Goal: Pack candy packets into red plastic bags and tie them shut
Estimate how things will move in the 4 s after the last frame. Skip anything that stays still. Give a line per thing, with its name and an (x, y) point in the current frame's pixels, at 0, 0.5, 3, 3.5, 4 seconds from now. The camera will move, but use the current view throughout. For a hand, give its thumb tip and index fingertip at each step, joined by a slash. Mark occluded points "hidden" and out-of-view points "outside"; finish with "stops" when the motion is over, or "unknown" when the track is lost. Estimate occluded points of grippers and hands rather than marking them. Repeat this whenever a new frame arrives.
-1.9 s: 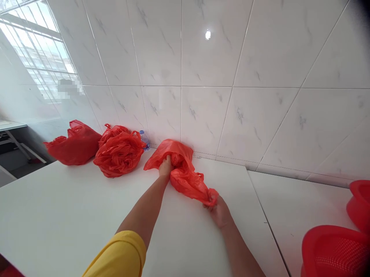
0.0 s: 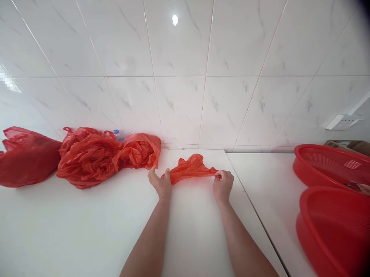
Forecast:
red plastic bag: (191, 168) (199, 167) (205, 200) (206, 204) (209, 205)
left hand: (169, 169)/(159, 166) (182, 177)/(181, 173) (192, 210)/(200, 189) (194, 207)/(199, 193) (194, 214)/(204, 204)
right hand: (219, 179)/(215, 176) (225, 183)/(220, 176) (218, 202)/(217, 192) (226, 195)/(221, 192) (212, 190)/(208, 188)

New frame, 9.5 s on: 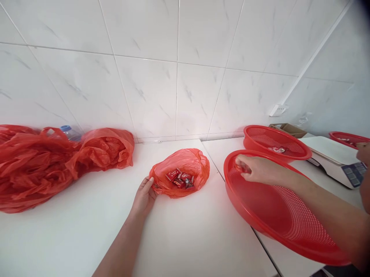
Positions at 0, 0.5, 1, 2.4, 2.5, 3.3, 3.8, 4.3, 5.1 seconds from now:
red plastic bag: (180, 172) (179, 173) (181, 174) (182, 168) (183, 163) (179, 189) (184, 180) (181, 179) (182, 186)
left hand: (154, 178)/(155, 176) (154, 179)/(155, 178) (154, 179)/(155, 179) (153, 159)/(142, 148) (148, 146)/(135, 132) (121, 185)/(109, 166) (163, 169)/(164, 169) (165, 165)/(169, 166) (168, 167)/(168, 173)
right hand: (247, 177)/(245, 173) (198, 180)/(192, 172) unknown

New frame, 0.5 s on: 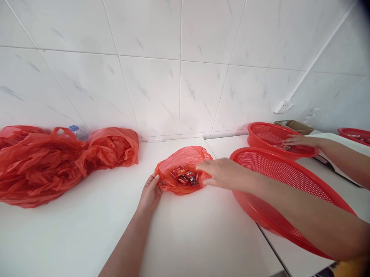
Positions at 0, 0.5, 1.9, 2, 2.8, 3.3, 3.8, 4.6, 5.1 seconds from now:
red plastic bag: (183, 170) (185, 171) (186, 165) (188, 160) (184, 186) (189, 177) (185, 176) (187, 183) (190, 186)
left hand: (159, 176)/(160, 175) (159, 176)/(160, 176) (158, 156)/(147, 146) (154, 143)/(141, 130) (129, 181)/(117, 163) (168, 167)/(169, 166) (170, 163)/(173, 163) (173, 165)/(173, 171) (184, 169)/(181, 171)

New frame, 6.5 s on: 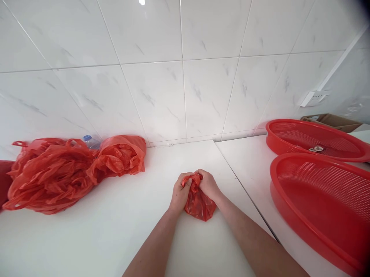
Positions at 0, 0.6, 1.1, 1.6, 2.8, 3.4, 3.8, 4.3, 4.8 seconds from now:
red plastic bag: (199, 200) (201, 201) (198, 189) (196, 181) outside stops
red plastic bag: hidden hidden hidden hidden hidden hidden (103, 163) (187, 174) (184, 174)
left hand: (191, 179)/(195, 175) (191, 185)/(190, 183) (175, 175)/(180, 174) (165, 174)/(168, 173) unknown
right hand: (196, 180)/(193, 178) (196, 181)/(192, 175) (215, 166)/(217, 163) (218, 163)/(216, 160) (191, 183)/(189, 182) (193, 182)/(190, 182) (190, 182)/(188, 183) (198, 175)/(195, 171) (204, 175)/(200, 166)

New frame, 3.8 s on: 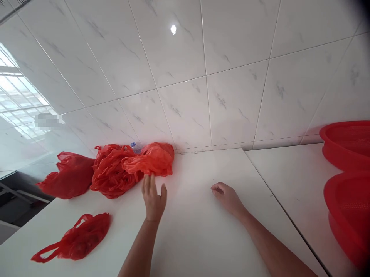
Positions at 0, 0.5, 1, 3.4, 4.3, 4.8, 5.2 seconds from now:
red plastic bag: (143, 164) (211, 181) (208, 181) (212, 199) (219, 206) (223, 199) (225, 202)
left hand: (165, 185)/(155, 173) (210, 212)/(219, 207) (192, 192)/(192, 186) (194, 190)/(197, 188) (199, 205)/(208, 204) (214, 221)/(218, 218) (204, 206)/(207, 206)
right hand: (214, 191)/(212, 191) (223, 184)/(220, 179) (230, 185)/(226, 175) (235, 223)/(226, 207) (233, 205)/(231, 187) (230, 202)/(223, 194) (229, 202)/(227, 192)

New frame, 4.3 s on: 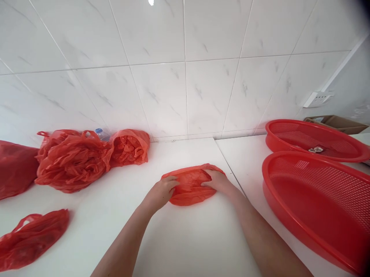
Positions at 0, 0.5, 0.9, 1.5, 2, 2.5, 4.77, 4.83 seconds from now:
red plastic bag: (191, 185) (195, 179) (196, 182) (196, 183) (195, 182) (193, 179) (178, 165) (177, 164)
red plastic colander: (316, 140) (316, 140) (316, 140) (316, 140) (316, 140) (316, 140) (254, 141) (247, 145)
left hand: (173, 186)/(181, 185) (186, 198)/(190, 195) (178, 187)/(180, 187) (173, 188)/(180, 176) (173, 185)/(173, 177) (174, 183)/(170, 175) (165, 178)/(155, 170) (165, 177)/(154, 170)
right hand: (202, 183)/(202, 170) (200, 181)/(195, 175) (199, 182)/(198, 174) (197, 188)/(198, 174) (206, 174)/(202, 169) (202, 181)/(197, 177) (253, 152)/(249, 156) (251, 158)/(245, 160)

